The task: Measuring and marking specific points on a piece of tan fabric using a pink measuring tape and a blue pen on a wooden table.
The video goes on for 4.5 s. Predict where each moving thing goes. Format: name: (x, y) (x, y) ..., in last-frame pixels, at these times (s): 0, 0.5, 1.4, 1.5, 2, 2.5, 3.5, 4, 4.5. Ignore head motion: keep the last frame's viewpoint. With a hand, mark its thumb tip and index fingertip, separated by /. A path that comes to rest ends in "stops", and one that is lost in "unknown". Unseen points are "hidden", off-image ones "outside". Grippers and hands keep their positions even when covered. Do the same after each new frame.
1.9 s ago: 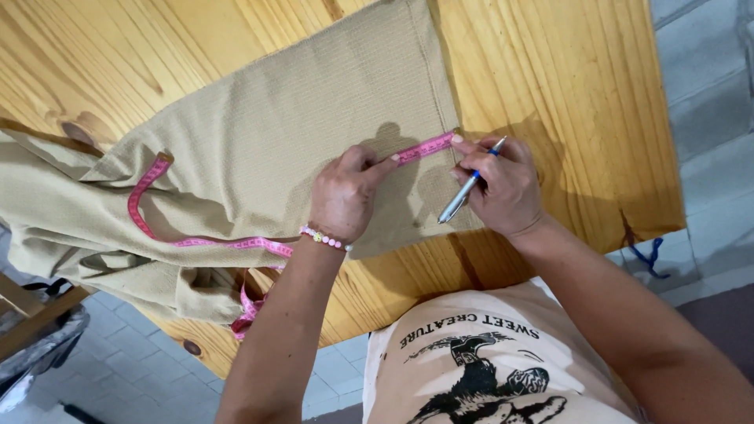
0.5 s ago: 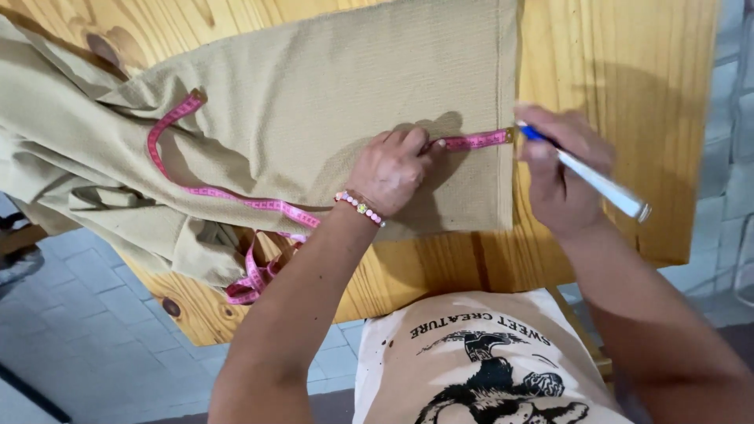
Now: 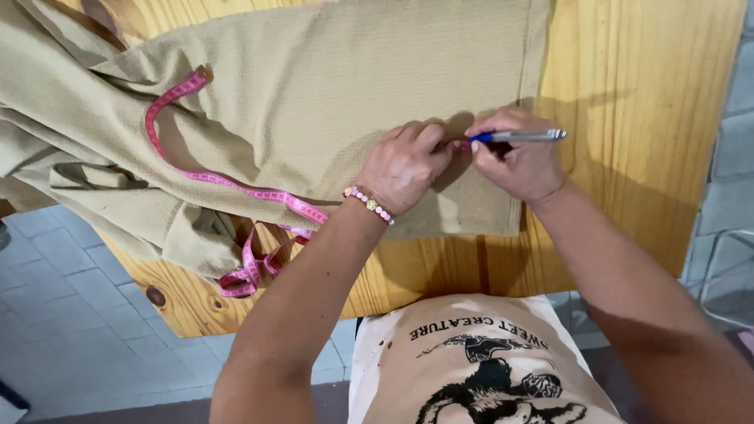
pink measuring tape: (462, 146) (461, 143) (477, 143) (480, 145) (489, 95) (489, 88) (482, 90) stops
blue and silver pen: (516, 137) (511, 139) (551, 161) (551, 164) (589, 107) (551, 143) (536, 139) (535, 139) (605, 130)
left hand: (451, 153)/(447, 151) (448, 152)/(446, 150) (447, 154)/(452, 147) (448, 154)/(451, 149) (445, 108)/(459, 101) (444, 103)/(454, 101) (435, 99)/(451, 99) (441, 95)/(450, 97) (452, 97)/(447, 100)
right hand: (467, 141)/(471, 131) (466, 141)/(467, 131) (519, 144)/(549, 130) (521, 144)/(549, 131) (556, 81)/(586, 68) (542, 104)/(543, 107) (541, 109)/(538, 114) (541, 112)/(535, 117) (562, 95)/(556, 60)

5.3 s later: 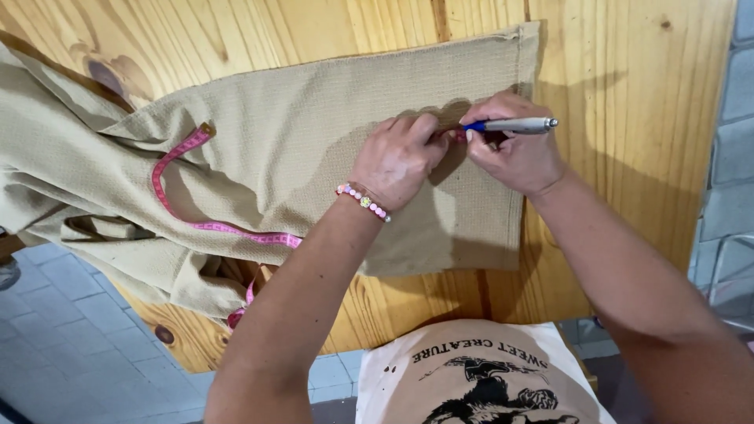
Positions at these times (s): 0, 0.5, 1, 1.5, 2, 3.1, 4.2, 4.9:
pink measuring tape: (459, 137) (458, 137) (476, 134) (479, 133) (479, 87) (474, 87) (475, 88) (457, 91)
blue and silver pen: (509, 125) (507, 127) (564, 149) (573, 139) (554, 82) (518, 127) (587, 143) (511, 75)
left hand: (443, 146)/(433, 151) (444, 147)/(432, 152) (449, 145)/(450, 140) (439, 144)/(445, 139) (439, 102)/(450, 98) (432, 101)/(445, 99) (444, 103)/(446, 99) (441, 103)/(437, 105)
right hand: (463, 130)/(463, 120) (461, 129)/(461, 118) (535, 124)/(546, 110) (534, 113)/(566, 91) (531, 70)/(564, 55) (523, 103)/(527, 111) (551, 95)/(547, 76) (462, 85)/(462, 74)

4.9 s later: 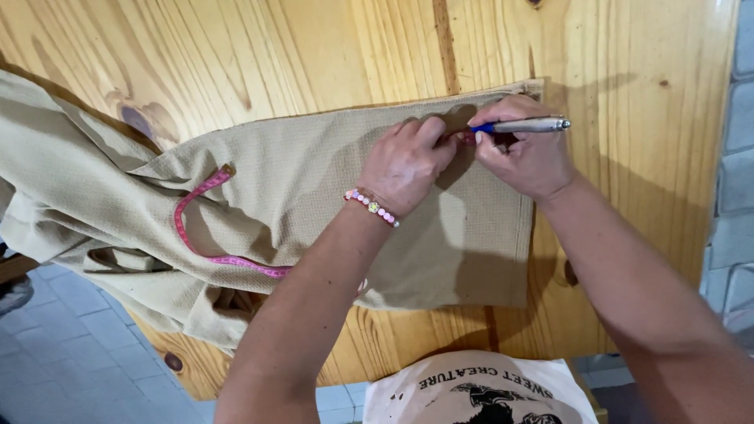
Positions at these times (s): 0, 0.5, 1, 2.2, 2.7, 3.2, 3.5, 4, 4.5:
pink measuring tape: (467, 138) (467, 140) (471, 136) (489, 110) (485, 108) stops
blue and silver pen: (518, 126) (518, 129) (533, 112) (571, 106) (549, 104) (549, 102) (548, 99) (555, 105) (546, 110)
left hand: (451, 148)/(447, 149) (451, 149)/(449, 149) (456, 146)/(456, 145) (451, 125)/(459, 118) (454, 126)/(456, 120) (450, 122)/(447, 117) (447, 124)/(450, 116) stops
right hand: (471, 134)/(472, 124) (470, 131)/(471, 119) (479, 121)/(481, 107) (535, 104)/(584, 68) (538, 91)/(565, 72) (532, 94)/(560, 71) (533, 93)/(563, 70) (534, 93)/(572, 78) (528, 93)/(561, 84)

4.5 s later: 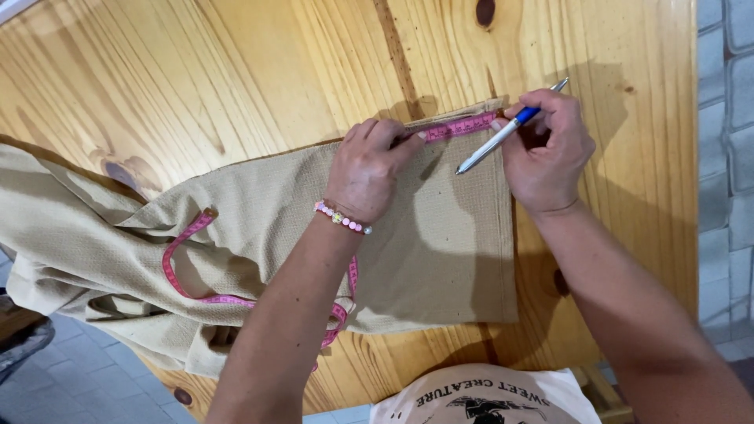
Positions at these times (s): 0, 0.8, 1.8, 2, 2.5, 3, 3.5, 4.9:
blue and silver pen: (509, 128) (532, 190) (514, 183) (511, 176) (508, 180) (513, 176) (512, 174) (485, 125)
right hand: (490, 112)/(519, 102) (501, 159)/(499, 143) (497, 150)/(492, 148) (492, 153)/(489, 147) (491, 150)/(493, 140) (499, 142)/(497, 141) (506, 135)/(499, 140) (436, 126)/(437, 116)

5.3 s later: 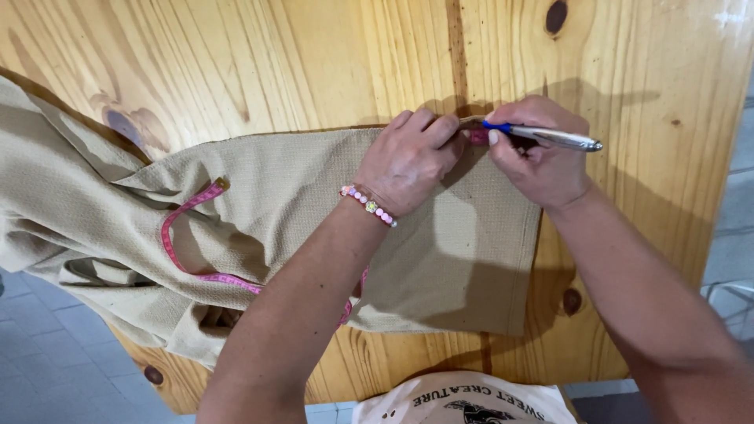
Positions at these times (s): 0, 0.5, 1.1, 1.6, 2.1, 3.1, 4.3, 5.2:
pink measuring tape: (477, 137) (498, 163) (462, 286) (479, 304) (407, 396) (469, 231) stops
blue and silver pen: (541, 134) (537, 175) (635, 163) (617, 160) outside (485, 348) (485, 353) (485, 355)
left hand: (460, 151)/(453, 147) (488, 181)/(483, 176) (305, 130)/(314, 135) (320, 204)/(355, 163) (368, 406)/(368, 412) (465, 187)/(473, 134) (476, 148)/(486, 125) (462, 152)/(483, 126)
right hand: (486, 124)/(489, 112) (575, 126)/(556, 117) (636, 111)/(632, 143) (599, 154)/(615, 148) outside/(623, 422) (461, 342)/(479, 334) (464, 345)/(480, 343) (463, 348)/(478, 346)

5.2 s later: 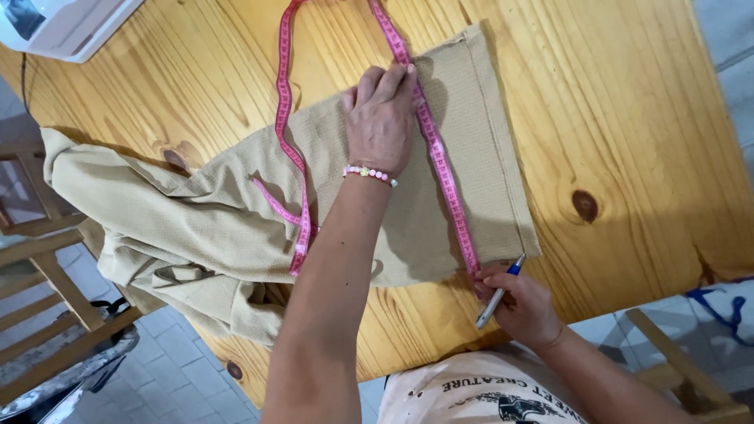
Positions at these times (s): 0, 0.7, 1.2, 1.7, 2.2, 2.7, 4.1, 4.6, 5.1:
blue and silver pen: (500, 292) (491, 291) (495, 290) (558, 192) (451, 77) (451, 84) (485, 80) (473, 106) (453, 101)
left hand: (408, 102)/(415, 71) (433, 136)/(414, 67) (430, 134)/(411, 73) (435, 136)/(415, 75) (404, 134)/(416, 79) (403, 124)/(411, 74) (398, 136)/(415, 76) (401, 133)/(414, 73) (404, 130)/(414, 76)
right hand: (477, 291)/(489, 283) (473, 291)/(477, 280) (476, 290)/(481, 279) (522, 160)/(498, 155) (419, 69)/(425, 66) (423, 75)/(418, 67) (445, 72)/(445, 78) (445, 97)/(441, 94) (428, 96)/(429, 88)

